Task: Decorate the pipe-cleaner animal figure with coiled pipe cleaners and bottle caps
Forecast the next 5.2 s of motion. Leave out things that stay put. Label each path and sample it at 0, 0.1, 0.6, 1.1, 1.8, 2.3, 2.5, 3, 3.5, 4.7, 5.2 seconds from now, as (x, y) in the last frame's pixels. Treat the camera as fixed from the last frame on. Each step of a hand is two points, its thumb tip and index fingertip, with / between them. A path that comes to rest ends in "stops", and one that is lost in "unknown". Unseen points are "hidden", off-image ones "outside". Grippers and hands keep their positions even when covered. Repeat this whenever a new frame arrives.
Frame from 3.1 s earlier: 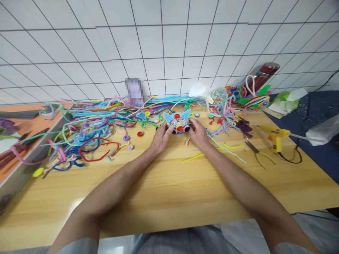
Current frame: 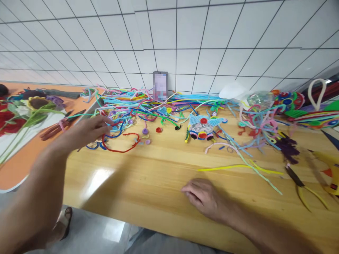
long red pipe cleaner: (117, 150) (112, 150) (213, 178) (215, 193) (214, 181) (224, 181) (223, 180) (220, 174) (205, 186) (202, 199) (202, 203)
left hand: (116, 123)/(112, 127) (110, 124)/(115, 125) (194, 168)/(201, 166) (211, 181)/(204, 182) (200, 178)/(196, 183) (202, 176)/(200, 180) (202, 174)/(200, 178) (197, 164)/(195, 168) (200, 165)/(201, 166) (201, 167)/(204, 161) (200, 168)/(205, 169)
right hand: (186, 191)/(182, 194) (186, 190)/(182, 194) (209, 198)/(209, 173) (218, 173)/(214, 178) (224, 181)/(222, 188) (230, 182)/(231, 188) (226, 178)/(233, 187) (221, 175)/(228, 184) (206, 189)/(207, 196) unknown

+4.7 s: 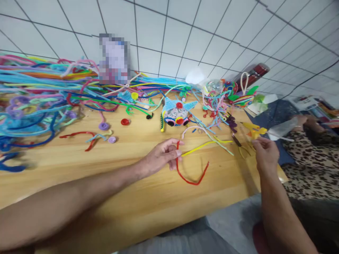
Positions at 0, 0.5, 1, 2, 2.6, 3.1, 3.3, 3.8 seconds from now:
yellow hot glue gun: (255, 131) (255, 128) (255, 124) (226, 118) (251, 107) (221, 117) (221, 116) (217, 102)
left hand: (186, 153)/(184, 146) (186, 153)/(187, 153) (187, 152)/(181, 159) (167, 129)/(165, 105) (174, 127)/(172, 105) (180, 125)/(177, 100) (181, 126)/(176, 101) (178, 122)/(175, 100)

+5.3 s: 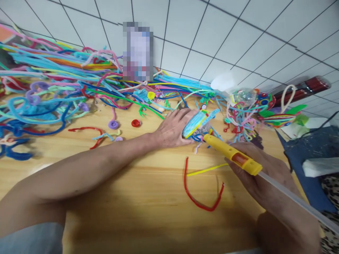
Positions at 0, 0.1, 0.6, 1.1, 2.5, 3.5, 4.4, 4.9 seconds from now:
yellow hot glue gun: (232, 154) (227, 154) (218, 157) (213, 156) (212, 156) (214, 153) (217, 153) (218, 152)
right hand: (232, 159)/(225, 148) (228, 161)/(221, 149) (225, 164)/(216, 154) (219, 163)/(214, 156) (219, 162)/(213, 155) (222, 159)/(216, 156) (223, 159)/(216, 153) (222, 158)/(216, 152)

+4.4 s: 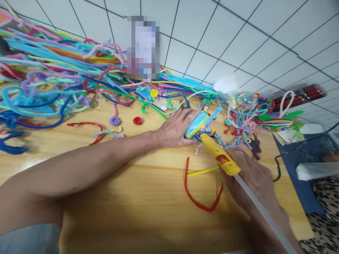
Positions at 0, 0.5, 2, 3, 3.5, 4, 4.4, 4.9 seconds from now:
yellow hot glue gun: (220, 154) (220, 154) (218, 155) (221, 153) (218, 155) (217, 156) (298, 161) (300, 155)
right hand: (226, 160)/(219, 155) (224, 160)/(219, 153) (222, 161)/(218, 157) (221, 159)/(220, 151) (222, 161)/(219, 158) (220, 161)/(216, 156) (262, 161)/(261, 153) (282, 152)/(282, 155)

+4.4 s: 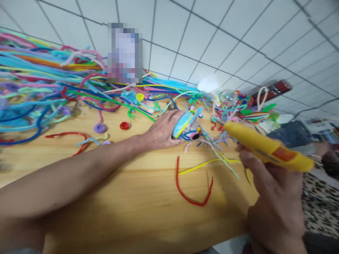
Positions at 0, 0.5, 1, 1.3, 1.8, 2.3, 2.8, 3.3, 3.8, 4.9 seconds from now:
long red pipe cleaner: (189, 200) (189, 200) (189, 200) (189, 200) (178, 170) (222, 148) (205, 132) (207, 132) hidden (205, 130)
yellow hot glue gun: (265, 148) (277, 143) (263, 145) stops
left hand: (183, 141)/(187, 113) (181, 141)/(187, 113) (182, 143)/(187, 114) (182, 143)/(188, 114) (184, 143)/(189, 114) (188, 144)/(189, 112) (186, 144)/(190, 113) (185, 147)/(190, 113) (185, 147)/(191, 114) (182, 138)/(190, 115)
right hand: (240, 151)/(240, 145) (263, 141)/(264, 144) unknown

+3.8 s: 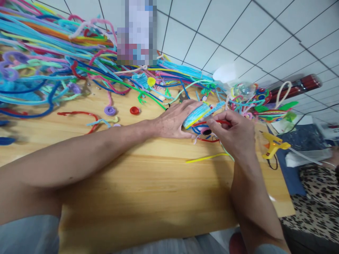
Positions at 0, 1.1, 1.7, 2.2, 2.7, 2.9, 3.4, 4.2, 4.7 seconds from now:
left hand: (195, 139)/(206, 104) (194, 129)/(205, 105) (195, 129)/(205, 105) (192, 129)/(205, 105) stops

